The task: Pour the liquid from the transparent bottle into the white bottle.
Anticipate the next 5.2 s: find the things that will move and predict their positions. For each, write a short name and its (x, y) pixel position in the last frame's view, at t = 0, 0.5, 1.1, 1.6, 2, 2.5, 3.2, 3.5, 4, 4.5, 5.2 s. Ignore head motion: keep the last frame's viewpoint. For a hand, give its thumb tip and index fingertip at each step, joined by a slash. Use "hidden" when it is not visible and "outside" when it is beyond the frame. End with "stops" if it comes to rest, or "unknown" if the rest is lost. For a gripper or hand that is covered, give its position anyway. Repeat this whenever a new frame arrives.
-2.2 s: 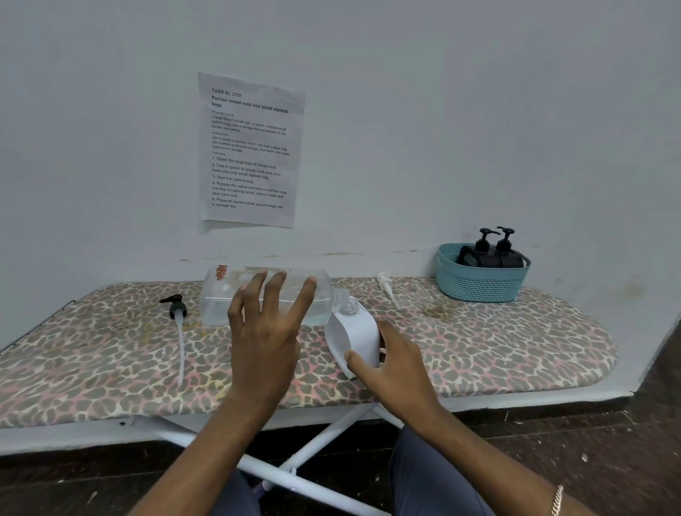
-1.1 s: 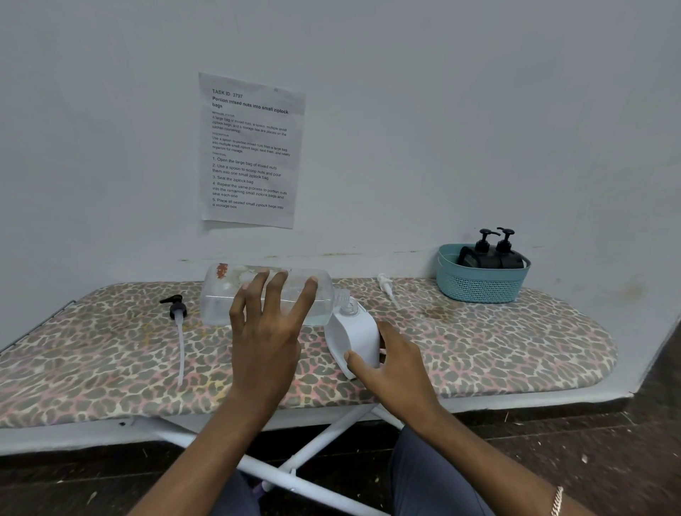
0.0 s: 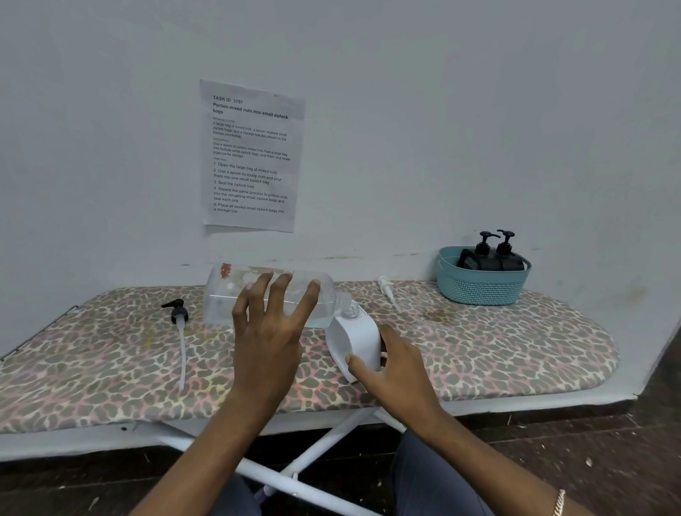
transparent plastic bottle: (273, 298) (275, 294) (276, 293) (277, 292) (276, 292) (277, 290) (278, 288) (279, 285) (286, 273) (302, 256) (325, 242)
left hand: (263, 338)/(300, 284) (264, 327)/(301, 281) (264, 324)/(302, 279) (269, 319)/(301, 279) (268, 318)/(301, 278) (270, 315)/(303, 278) (267, 317)/(305, 277) (267, 313)/(306, 274) (271, 297)/(315, 269) (303, 268)/(330, 265) (326, 257)/(350, 261)

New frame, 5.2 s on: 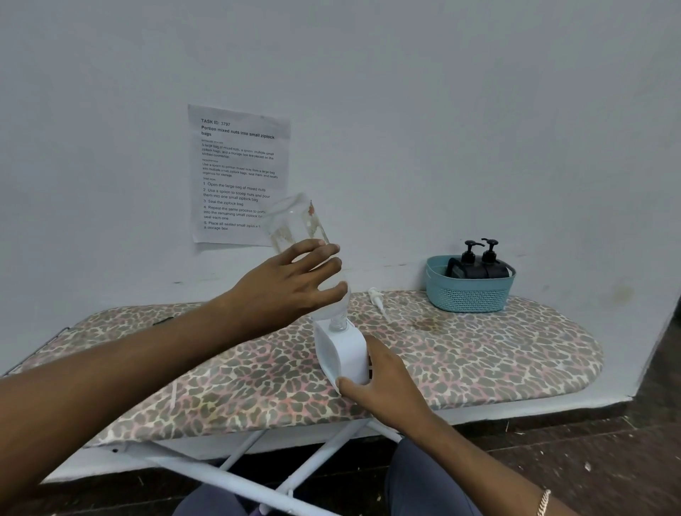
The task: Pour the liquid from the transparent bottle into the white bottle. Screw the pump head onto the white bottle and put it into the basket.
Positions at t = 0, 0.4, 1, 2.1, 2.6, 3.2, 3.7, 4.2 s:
transparent plastic bottle: (309, 259) (319, 256) (301, 264) (275, 303) (275, 319) stops
left hand: (309, 272)/(334, 275) (315, 271)/(340, 280) (295, 275)/(327, 274) (293, 304)/(260, 277) (293, 325)/(262, 303) (303, 324)/(249, 290) (356, 348)/(321, 326) (362, 346)/(328, 323)
right hand: (338, 376)/(348, 333) (338, 376)/(348, 331) (337, 376)/(348, 333) (338, 376)/(349, 335) (338, 376)/(349, 333) (338, 376)/(349, 335) (338, 370)/(348, 356) (350, 375)/(354, 365)

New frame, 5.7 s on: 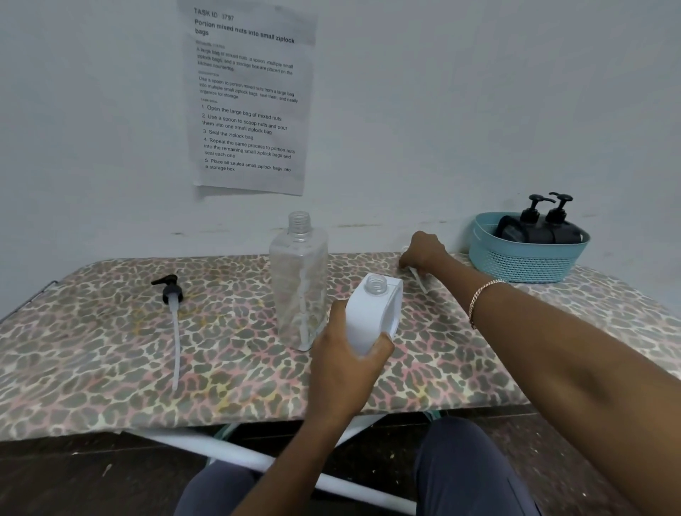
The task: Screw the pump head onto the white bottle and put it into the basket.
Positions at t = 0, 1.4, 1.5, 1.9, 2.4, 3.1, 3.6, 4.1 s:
white pump head: (412, 266) (380, 241) (379, 250) (380, 272) stops
right hand: (401, 268)/(412, 258) (378, 251)/(373, 237) (377, 261)/(370, 244) (384, 283)/(372, 272) (369, 295)/(389, 284) (365, 296)/(381, 280) (383, 294)/(368, 274) (358, 291)/(371, 273)

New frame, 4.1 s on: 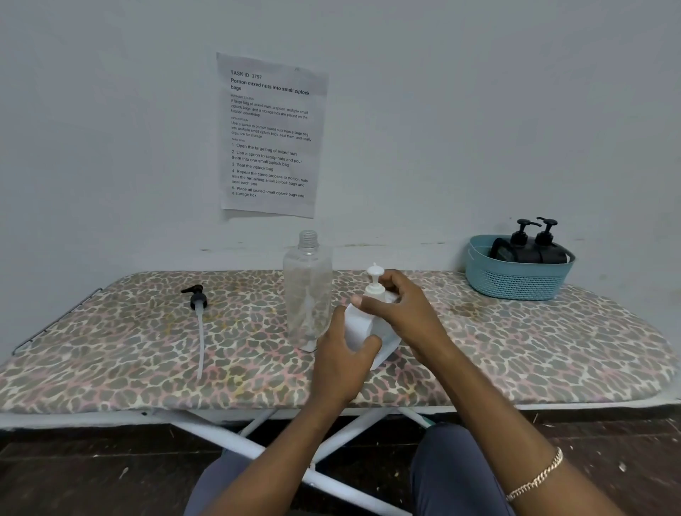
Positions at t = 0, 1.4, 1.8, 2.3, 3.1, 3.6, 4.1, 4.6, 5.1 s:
white dispenser bottle: (372, 330) (374, 331) (373, 330) (370, 331) (389, 323) (452, 262) (501, 211) (496, 236) (499, 251)
white pump head: (376, 283) (376, 285) (377, 284) (377, 284) (401, 277) (470, 212) (514, 166) (506, 198) (503, 220)
left hand: (377, 334)/(357, 303) (378, 337)/(367, 310) (376, 338)/(366, 311) (376, 336)/(366, 311) (376, 322)/(380, 294) (428, 244)/(435, 227) (479, 192)/(482, 196) (500, 209)/(485, 213) (494, 240)/(484, 246)
right hand: (356, 297)/(368, 284) (372, 300)/(365, 283) (368, 300)/(366, 286) (367, 296)/(373, 281) (417, 312)/(403, 279) (477, 252)/(478, 240) (509, 197)/(524, 194) (496, 222)/(515, 227) (491, 242)/(511, 246)

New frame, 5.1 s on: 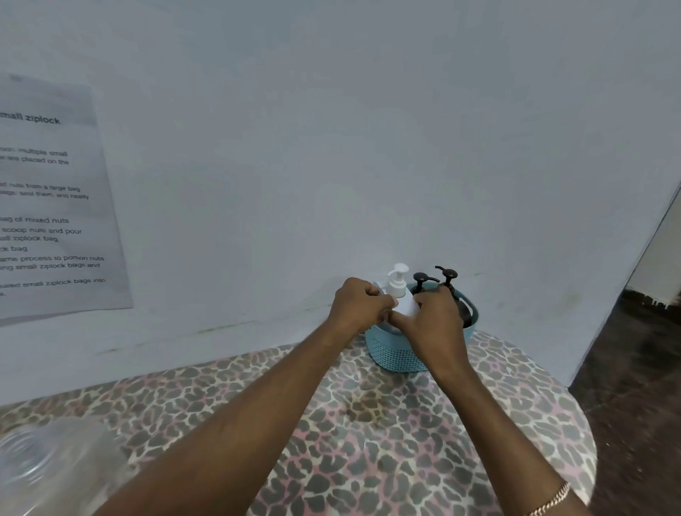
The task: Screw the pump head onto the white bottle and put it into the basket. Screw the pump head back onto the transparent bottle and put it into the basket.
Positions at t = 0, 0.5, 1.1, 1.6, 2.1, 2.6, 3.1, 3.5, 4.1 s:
white pump head: (397, 281) (396, 291) stops
left hand: (390, 305)/(380, 316) (388, 316)/(378, 317) (386, 323)/(374, 325) (359, 326)/(348, 309) (161, 439)/(146, 394) outside outside outside outside
right hand: (386, 312)/(409, 319) (385, 323)/(406, 323) (391, 325)/(403, 319) (367, 338)/(381, 318) (200, 426)/(227, 385) outside outside outside outside

